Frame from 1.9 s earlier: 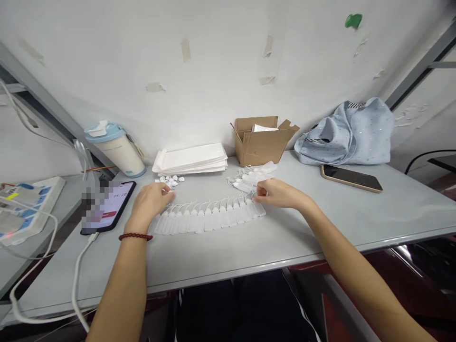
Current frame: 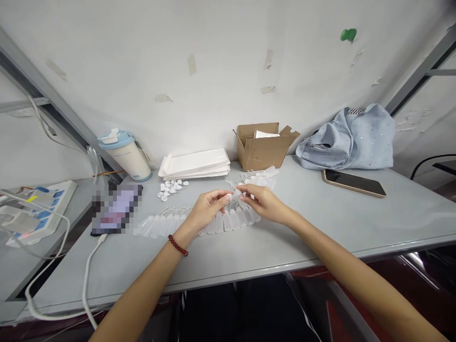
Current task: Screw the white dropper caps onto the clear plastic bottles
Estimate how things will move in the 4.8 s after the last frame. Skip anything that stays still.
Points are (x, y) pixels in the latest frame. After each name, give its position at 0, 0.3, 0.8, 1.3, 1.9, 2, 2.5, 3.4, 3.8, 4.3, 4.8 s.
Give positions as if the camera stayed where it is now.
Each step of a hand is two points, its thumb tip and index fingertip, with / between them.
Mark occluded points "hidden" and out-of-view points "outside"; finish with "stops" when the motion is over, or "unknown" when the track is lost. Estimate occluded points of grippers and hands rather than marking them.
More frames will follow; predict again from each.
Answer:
white dropper cap: (229, 196) (230, 195) (231, 196) (232, 199) (232, 199) (232, 200) (228, 199) (233, 203) (232, 201) (236, 207) (237, 207)
left hand: (233, 197)/(234, 196) (232, 195)/(233, 195) (232, 197)/(233, 198) (233, 201)/(236, 200) (235, 200)/(235, 207) (235, 202)/(237, 203) (235, 198)/(231, 210) (237, 205)/(240, 204) (239, 206)/(236, 188) (238, 209)/(239, 207) (239, 210)/(241, 208)
right hand: (241, 197)/(233, 191) (240, 200)/(229, 196) (246, 199)/(229, 194) (242, 194)/(235, 191) (239, 193)/(239, 187) (239, 192)/(240, 187) (235, 202)/(233, 199) (238, 197)/(244, 209) (236, 198)/(244, 207) (238, 197)/(252, 206) (236, 196)/(248, 209)

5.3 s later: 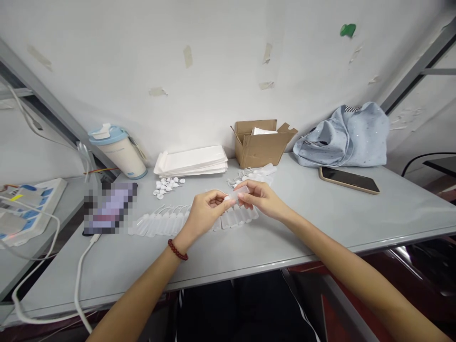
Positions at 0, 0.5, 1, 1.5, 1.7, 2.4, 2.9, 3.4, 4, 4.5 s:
clear plastic dropper bottle: (240, 193) (240, 193) (240, 196) (238, 196) (239, 198) (239, 197) (241, 204) (239, 196) (237, 196) (258, 175)
white dropper cap: (228, 199) (229, 196) (231, 200) (230, 198) (232, 200) (232, 199) (236, 209) (231, 197) (228, 198) (250, 172)
left hand: (236, 201)/(230, 204) (236, 199)/(233, 200) (236, 203)/(233, 205) (234, 194)/(231, 213) (236, 200)/(229, 213) (233, 198)/(226, 216) (236, 208)/(234, 215) (231, 194)/(230, 212) (232, 197)/(226, 212) (158, 192)/(160, 190)
right hand: (237, 194)/(235, 194) (238, 191)/(239, 197) (238, 191)/(242, 201) (236, 197)/(232, 198) (237, 193)/(236, 200) (237, 192)/(235, 198) (236, 189)/(241, 203) (236, 195)/(233, 196) (236, 190)/(242, 203) (254, 176)/(248, 169)

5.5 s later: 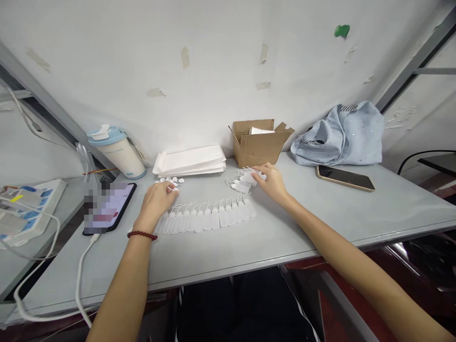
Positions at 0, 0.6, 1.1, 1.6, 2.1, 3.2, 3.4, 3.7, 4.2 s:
clear plastic dropper bottle: (251, 207) (250, 209) (251, 207) (254, 198) (254, 179) (238, 202) stops
white dropper cap: (175, 189) (209, 191) (215, 194) (218, 195) (221, 196) (228, 200) stops
left hand: (176, 191)/(176, 189) (213, 193)/(210, 191) (218, 197)/(217, 196) (220, 198)/(220, 197) (224, 198)/(223, 196) (231, 201)/(232, 206) (230, 202)/(235, 202) (231, 199)/(232, 207) (233, 203)/(236, 204)
right hand: (253, 173)/(250, 169) (250, 201)/(257, 205) (248, 203)/(253, 204) (254, 201)/(254, 201) (250, 176)/(244, 176) (232, 193)/(232, 195) (233, 191)/(233, 194) (230, 194)/(231, 196) (232, 191)/(230, 191)

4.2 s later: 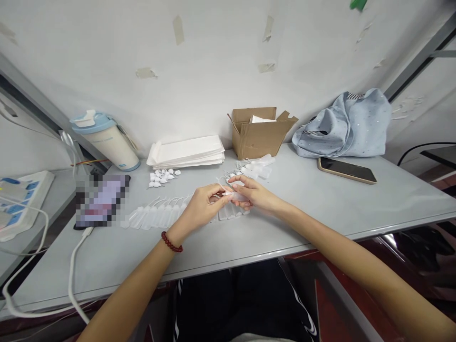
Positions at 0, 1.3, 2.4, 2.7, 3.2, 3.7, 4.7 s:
clear plastic dropper bottle: (238, 195) (235, 188) (235, 189) (235, 187) (235, 189) (237, 191) (246, 171)
white dropper cap: (229, 193) (226, 190) (226, 191) (227, 189) (227, 191) (229, 193) (238, 165)
left hand: (233, 196)/(236, 197) (229, 193)/(228, 196) (230, 193)/(225, 201) (231, 192)/(228, 194) (230, 190)/(226, 205) (232, 198)/(230, 202) (190, 178)/(194, 179)
right hand: (231, 184)/(229, 184) (235, 178)/(246, 190) (234, 184)/(239, 196) (234, 181)/(240, 193) (233, 184)/(235, 194) (232, 182)/(252, 192) (244, 169)/(245, 178)

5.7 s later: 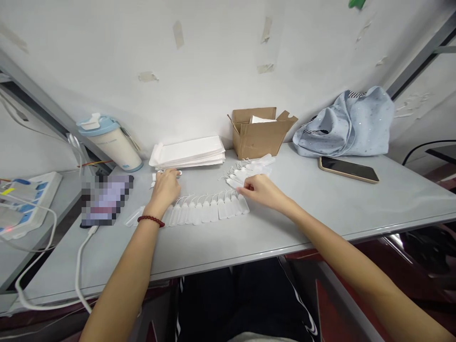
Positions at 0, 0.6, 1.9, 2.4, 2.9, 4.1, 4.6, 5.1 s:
clear plastic dropper bottle: (244, 204) (243, 204) (246, 204) (240, 188) (232, 185) (232, 191) stops
white dropper cap: hidden (180, 178) (183, 183) (191, 179) (218, 189) (224, 190) (227, 191) (228, 191)
left hand: (173, 179)/(182, 174) (174, 183)/(185, 175) (181, 185)/(187, 181) (194, 181)/(194, 178) (222, 191)/(224, 187) (230, 187)/(223, 199) (231, 194)/(229, 192) (231, 190)/(224, 203)
right hand: (238, 189)/(250, 196) (241, 197)/(254, 200) (246, 200)/(243, 199) (240, 185)/(234, 181) (236, 183)/(224, 181) (232, 185)/(228, 187) stops

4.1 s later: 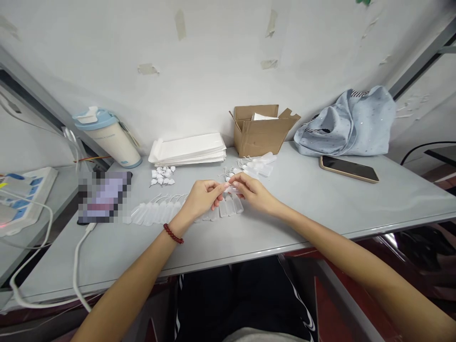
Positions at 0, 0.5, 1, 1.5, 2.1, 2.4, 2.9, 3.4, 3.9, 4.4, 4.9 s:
left hand: (232, 185)/(224, 197) (233, 192)/(231, 190) (233, 188)/(226, 200) (237, 194)/(232, 192) (235, 192)/(229, 190) (233, 185)/(228, 196) (226, 181)/(220, 197) (229, 188)/(228, 192) (227, 180)/(225, 197) (230, 189)/(223, 202) (226, 181)/(225, 198)
right hand: (234, 183)/(230, 185) (234, 181)/(234, 185) (231, 182)/(233, 188) (233, 181)/(234, 187) (233, 180)/(242, 195) (233, 181)/(237, 192) (234, 183)/(232, 185) (235, 179)/(247, 189) (232, 186)/(227, 181) (236, 182)/(240, 192) (235, 181)/(230, 182)

